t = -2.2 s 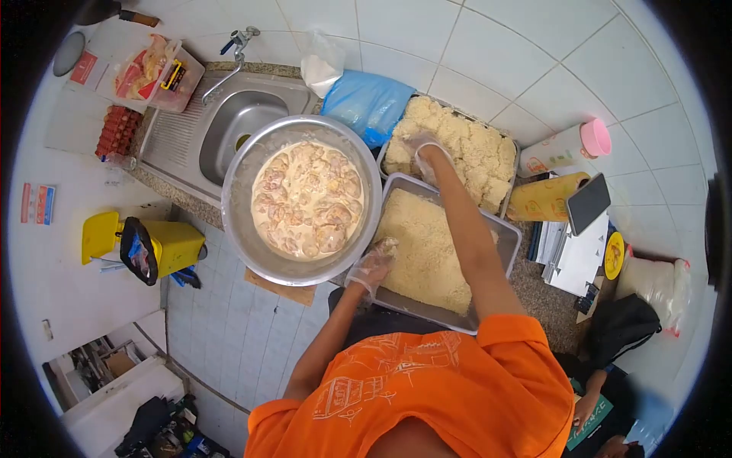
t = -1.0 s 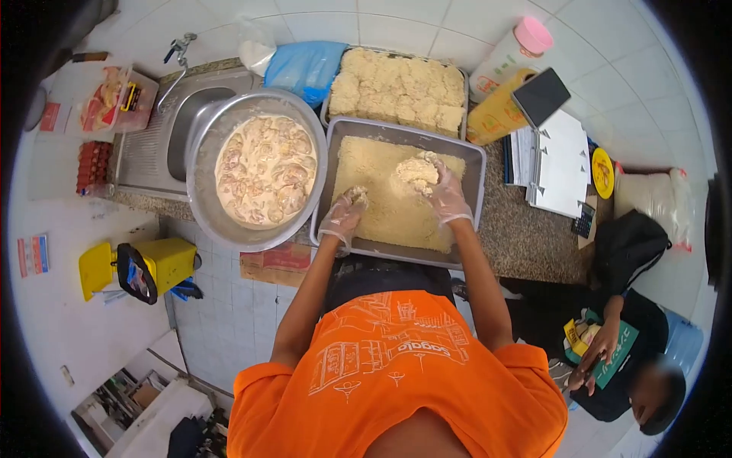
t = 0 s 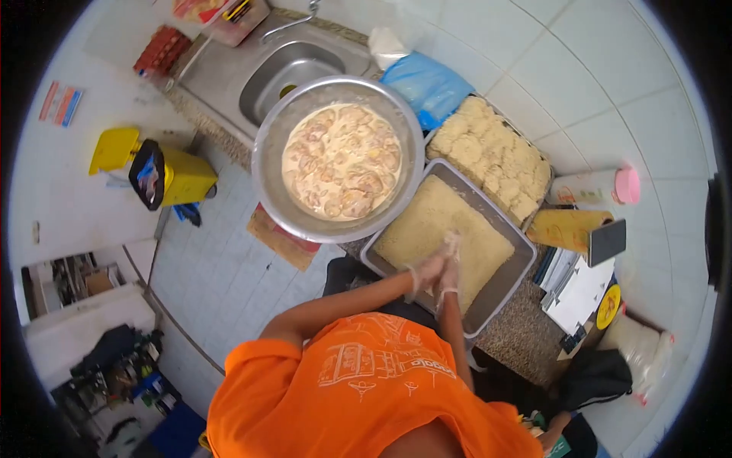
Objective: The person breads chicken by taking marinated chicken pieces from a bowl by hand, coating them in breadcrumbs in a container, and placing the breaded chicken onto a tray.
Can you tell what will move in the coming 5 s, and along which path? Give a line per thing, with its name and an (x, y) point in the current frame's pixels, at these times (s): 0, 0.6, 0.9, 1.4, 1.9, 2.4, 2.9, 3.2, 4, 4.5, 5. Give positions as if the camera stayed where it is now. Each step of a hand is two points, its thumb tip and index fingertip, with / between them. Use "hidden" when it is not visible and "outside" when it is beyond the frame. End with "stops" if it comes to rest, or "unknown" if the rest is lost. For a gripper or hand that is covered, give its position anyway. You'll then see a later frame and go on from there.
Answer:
chicken piece: hidden hidden (326, 195) (311, 173) (436, 230) (442, 231) (442, 219) (444, 230) (447, 231) (451, 224) (444, 226)
chicken piece: hidden hidden (375, 170) (380, 170) (459, 243) (466, 243) (475, 242) (469, 245) (465, 248) (478, 246) (469, 246)
left hand: (448, 244)/(451, 241) (352, 204)/(355, 198) (325, 201)/(329, 192) (309, 185)/(312, 168) (428, 226)/(446, 216) (441, 266)/(434, 253) (445, 242)/(455, 216) (437, 249)/(436, 218) (416, 239)/(411, 234) (459, 244)/(463, 228) (450, 244)/(459, 226)
right hand: (440, 247)/(447, 233) (374, 181)/(379, 181) (365, 164)/(369, 162) (376, 170)/(382, 167) (466, 227)/(468, 218) (458, 269)/(449, 269) (464, 242)/(482, 230) (465, 257)/(474, 254) (474, 275)/(478, 267) (462, 250)/(470, 248) (453, 247)/(469, 234)

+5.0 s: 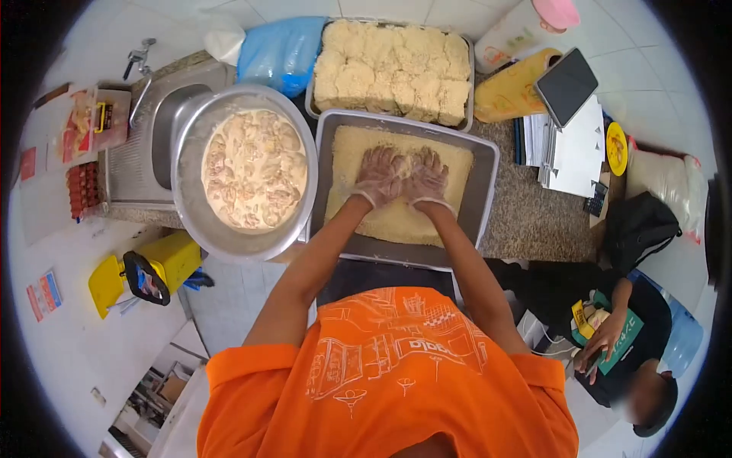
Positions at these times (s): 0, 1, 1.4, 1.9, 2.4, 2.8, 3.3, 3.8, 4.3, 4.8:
chicken piece: (384, 163) (397, 192) (389, 92) (368, 82) hidden hidden hidden hidden hidden hidden
chicken piece: (422, 166) (425, 193) (423, 89) (413, 80) hidden hidden hidden hidden hidden hidden
chicken piece: hidden hidden hidden hidden hidden hidden (211, 200) (192, 214) (174, 224) (390, 184)
chicken piece: hidden hidden hidden hidden hidden hidden (245, 161) (253, 166) (223, 175) (418, 182)
left hand: (396, 179)/(396, 155) (390, 215)/(394, 187) (374, 104)/(386, 75) (369, 81)/(369, 77) (260, 165)/(264, 150) (219, 196)/(221, 193) (220, 201)/(217, 196) (199, 214)/(197, 208) (187, 233)/(183, 221) (382, 179)/(376, 156)
right hand: (403, 178)/(414, 155) (429, 206)/(430, 186) (429, 99)/(423, 83) (410, 73)/(416, 74) (276, 150)/(273, 144) (235, 158)/(236, 152) (248, 168)/(247, 156) (253, 168)/(251, 159) (242, 170)/(239, 158) (428, 149)/(429, 139)

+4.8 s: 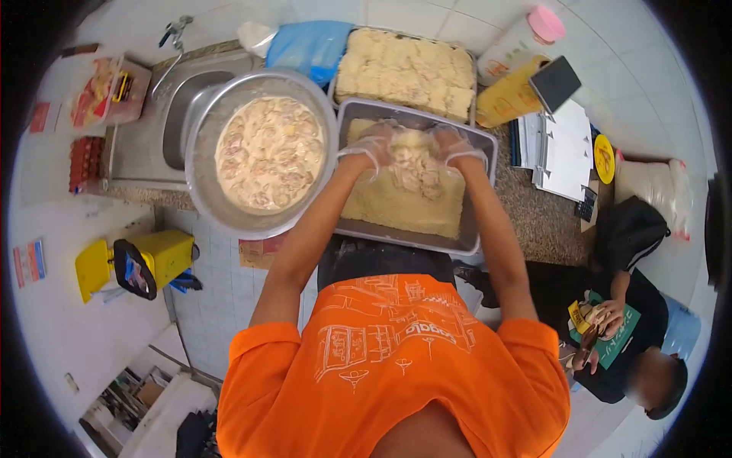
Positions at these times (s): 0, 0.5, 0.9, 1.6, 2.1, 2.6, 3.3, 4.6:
chicken piece: (404, 167) (406, 159) (407, 154) (405, 161) (398, 170) (394, 168) (392, 162) (436, 94)
chicken piece: (427, 171) (436, 164) (438, 167) (429, 168) (432, 173) (431, 174) (430, 166) (460, 102)
left hand: (398, 160)/(392, 142) (423, 196)/(415, 187) (419, 178)/(416, 150) (391, 183)/(407, 166) (402, 223)/(397, 223) (405, 183)/(405, 160) (389, 176)/(387, 161) (439, 90)/(437, 74)
right hand: (436, 143)/(437, 135) (447, 200)/(443, 202) (421, 176)/(435, 156) (436, 186)/(432, 170) (429, 207)/(436, 207) (410, 177)/(425, 158) (436, 175)/(436, 162) (469, 97)/(470, 89)

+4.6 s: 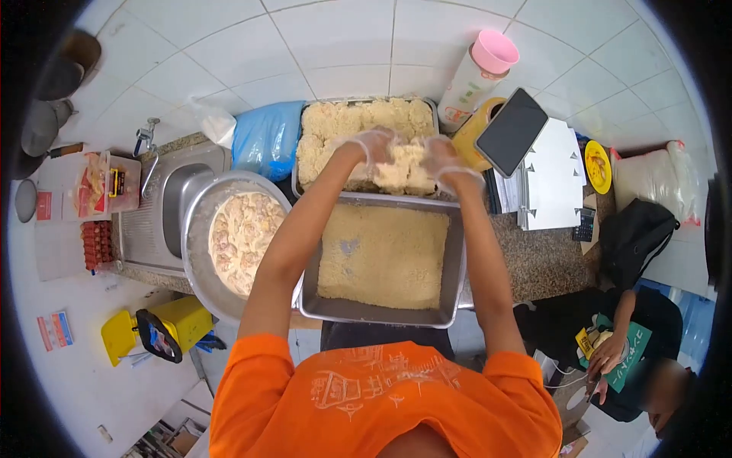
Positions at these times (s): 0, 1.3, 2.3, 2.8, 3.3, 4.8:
chicken piece: hidden (221, 259) (211, 274) (374, 239) (374, 237) (377, 243)
chicken piece: hidden (258, 220) (249, 237) (412, 242) (425, 242) (415, 239)
left hand: (392, 165)/(389, 143) (218, 258)/(220, 256) (211, 280)/(212, 273) (355, 247)/(347, 223) (388, 253)/(376, 230) (381, 274)/(378, 255)
right hand: (426, 163)/(427, 151) (252, 221)/(253, 216) (257, 239)/(249, 227) (426, 245)/(430, 232) (408, 255)/(422, 239) (406, 254)/(422, 240)

